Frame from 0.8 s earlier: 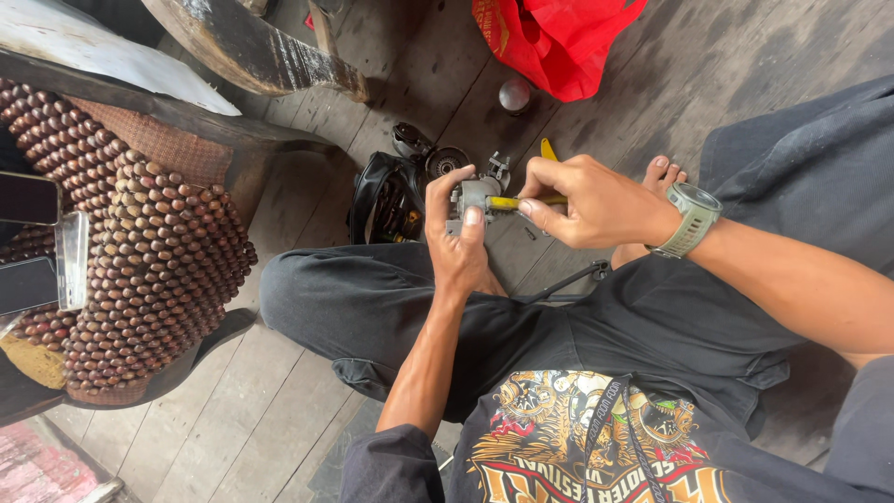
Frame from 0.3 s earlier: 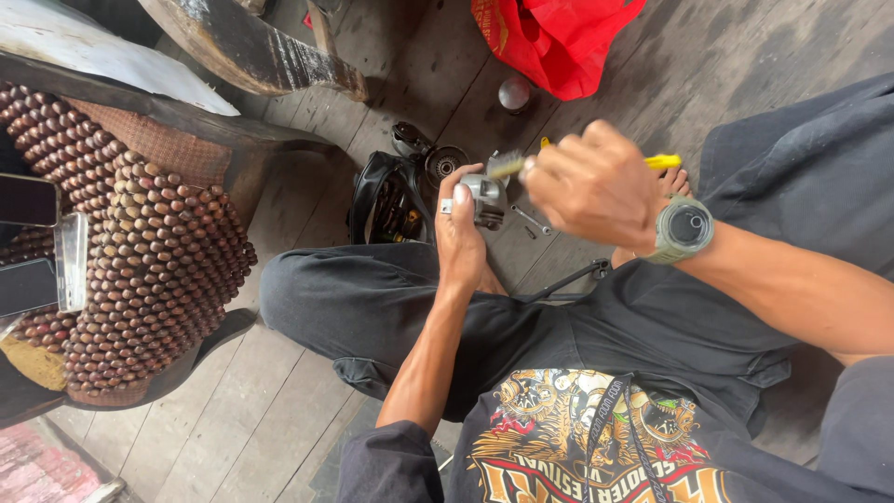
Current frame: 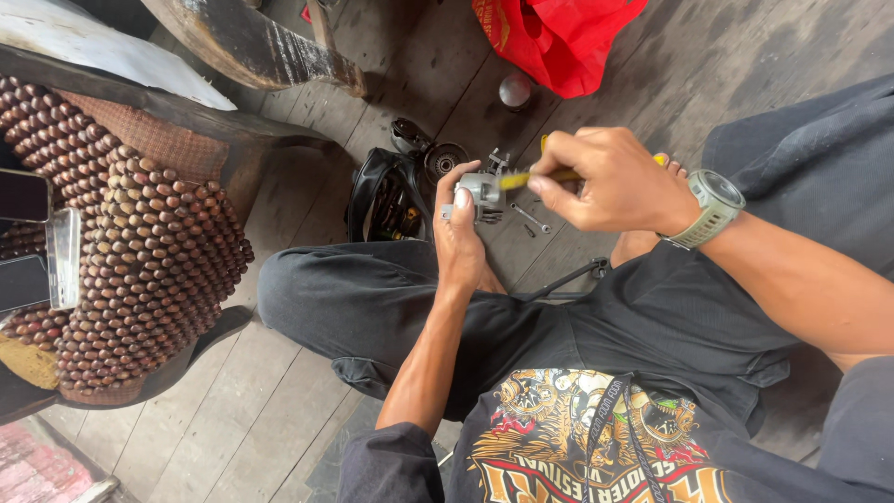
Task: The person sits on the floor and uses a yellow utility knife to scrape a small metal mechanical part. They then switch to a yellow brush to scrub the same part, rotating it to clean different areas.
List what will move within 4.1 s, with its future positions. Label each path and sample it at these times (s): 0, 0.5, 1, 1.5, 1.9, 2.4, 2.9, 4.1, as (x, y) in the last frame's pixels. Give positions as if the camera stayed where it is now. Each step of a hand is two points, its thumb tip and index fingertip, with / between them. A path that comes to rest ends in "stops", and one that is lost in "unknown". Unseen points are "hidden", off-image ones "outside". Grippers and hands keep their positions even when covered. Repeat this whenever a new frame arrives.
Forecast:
left hand: (465, 193)/(478, 163) (481, 199)/(475, 164) (468, 196)/(474, 162) (471, 200)/(467, 160) (483, 209)/(462, 166) (473, 216)/(457, 170) (493, 213)/(466, 167) (476, 207)/(461, 161)
right hand: (537, 178)/(546, 176) (532, 192)/(543, 199) (530, 174)/(542, 181) (530, 192)/(533, 196) (532, 195)/(544, 198) (537, 187)/(546, 190) (539, 194)/(549, 203) (541, 200)/(548, 198)

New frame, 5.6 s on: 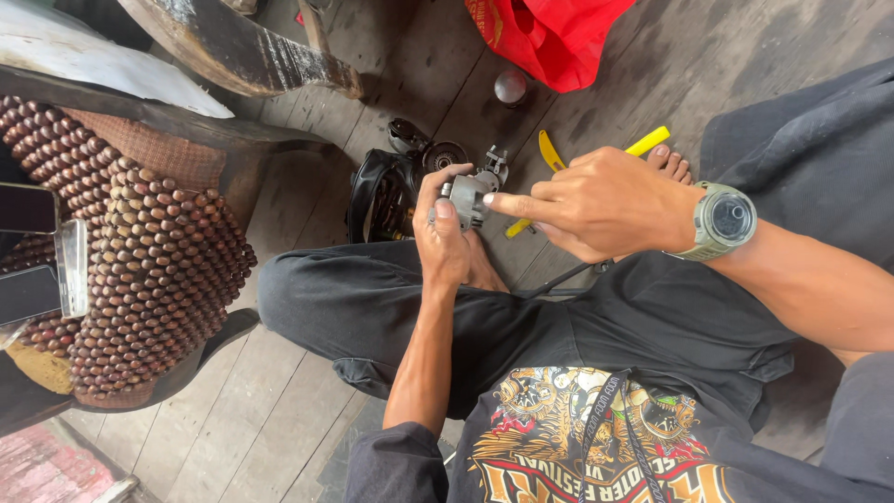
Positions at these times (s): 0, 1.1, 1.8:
yellow-handled brush: (525, 224) (523, 181) (515, 203)
left hand: (442, 204)/(468, 169) (434, 199)/(481, 166) (434, 192)/(487, 173)
right hand: (541, 216)/(492, 204) (545, 183)/(548, 179) (534, 199)/(546, 207)

